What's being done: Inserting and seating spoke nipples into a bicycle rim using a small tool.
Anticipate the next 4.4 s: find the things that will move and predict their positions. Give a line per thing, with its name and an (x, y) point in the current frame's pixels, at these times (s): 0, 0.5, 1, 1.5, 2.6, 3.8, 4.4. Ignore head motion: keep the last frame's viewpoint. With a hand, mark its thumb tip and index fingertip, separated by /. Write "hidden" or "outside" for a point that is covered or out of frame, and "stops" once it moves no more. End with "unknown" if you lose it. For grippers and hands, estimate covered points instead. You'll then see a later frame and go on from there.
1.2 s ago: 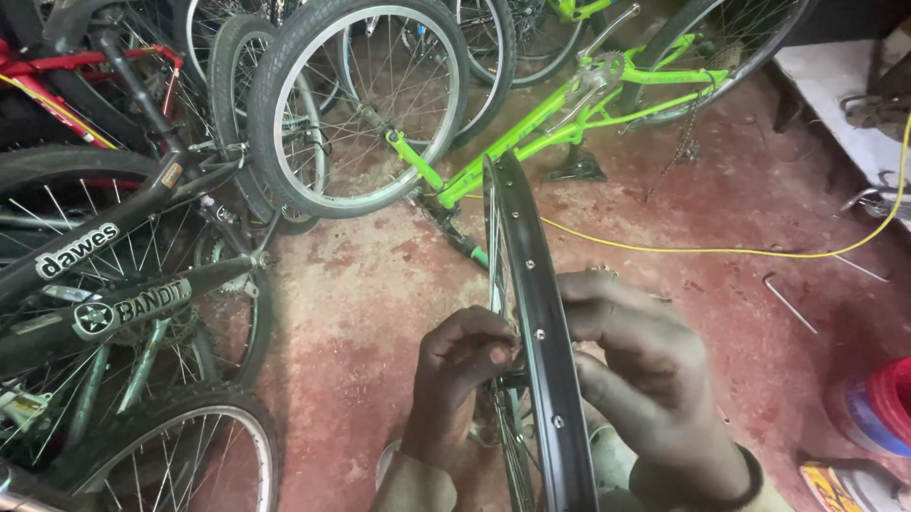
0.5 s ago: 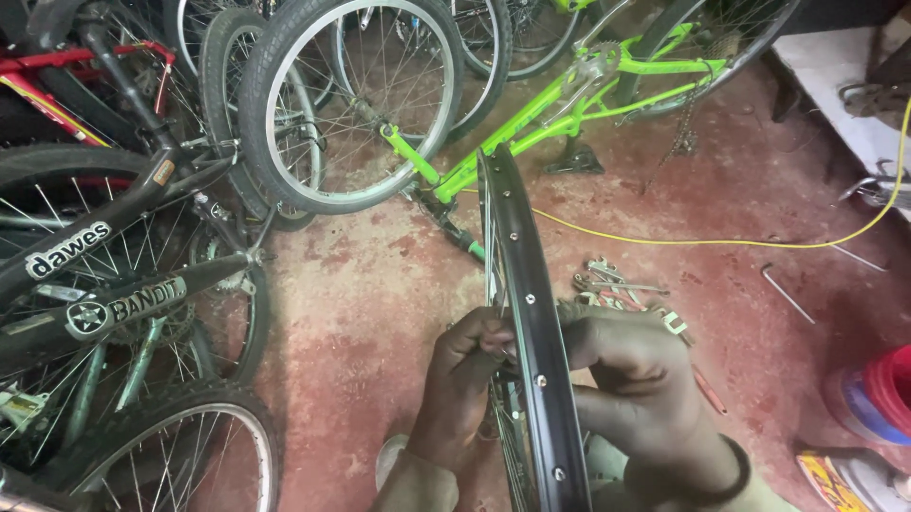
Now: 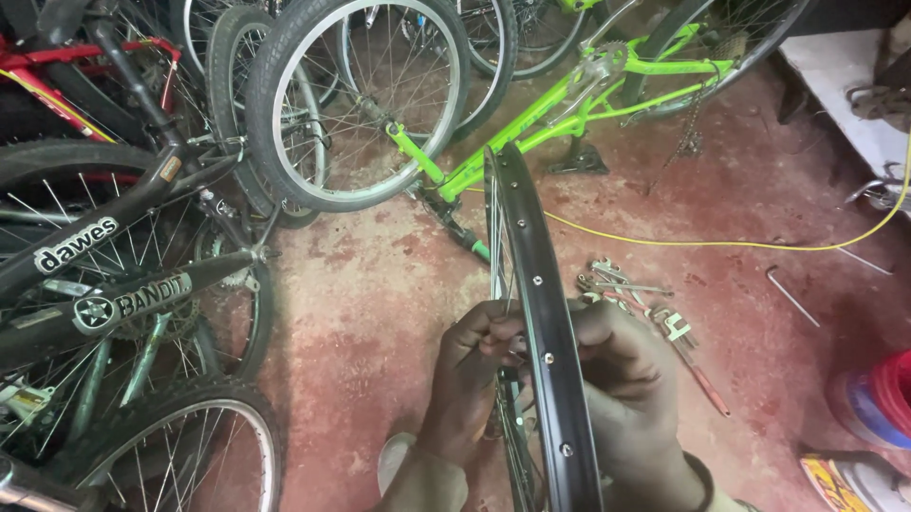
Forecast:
black spoked bicycle rim: (541, 327) (539, 330) (534, 333) (522, 329) (531, 331) (540, 332) (545, 332)
left hand: (516, 331)/(529, 325) (505, 330)/(524, 314) (511, 332)/(515, 313) (500, 337)/(498, 307) (508, 329)/(511, 307) (509, 322)/(520, 306) (518, 339)/(516, 339)
right hand: (532, 379)/(548, 364) (546, 364)/(534, 349) (547, 364)/(556, 362) (563, 386)/(550, 354) (559, 388)/(547, 338) (566, 379)/(544, 313) (551, 383)/(534, 340)

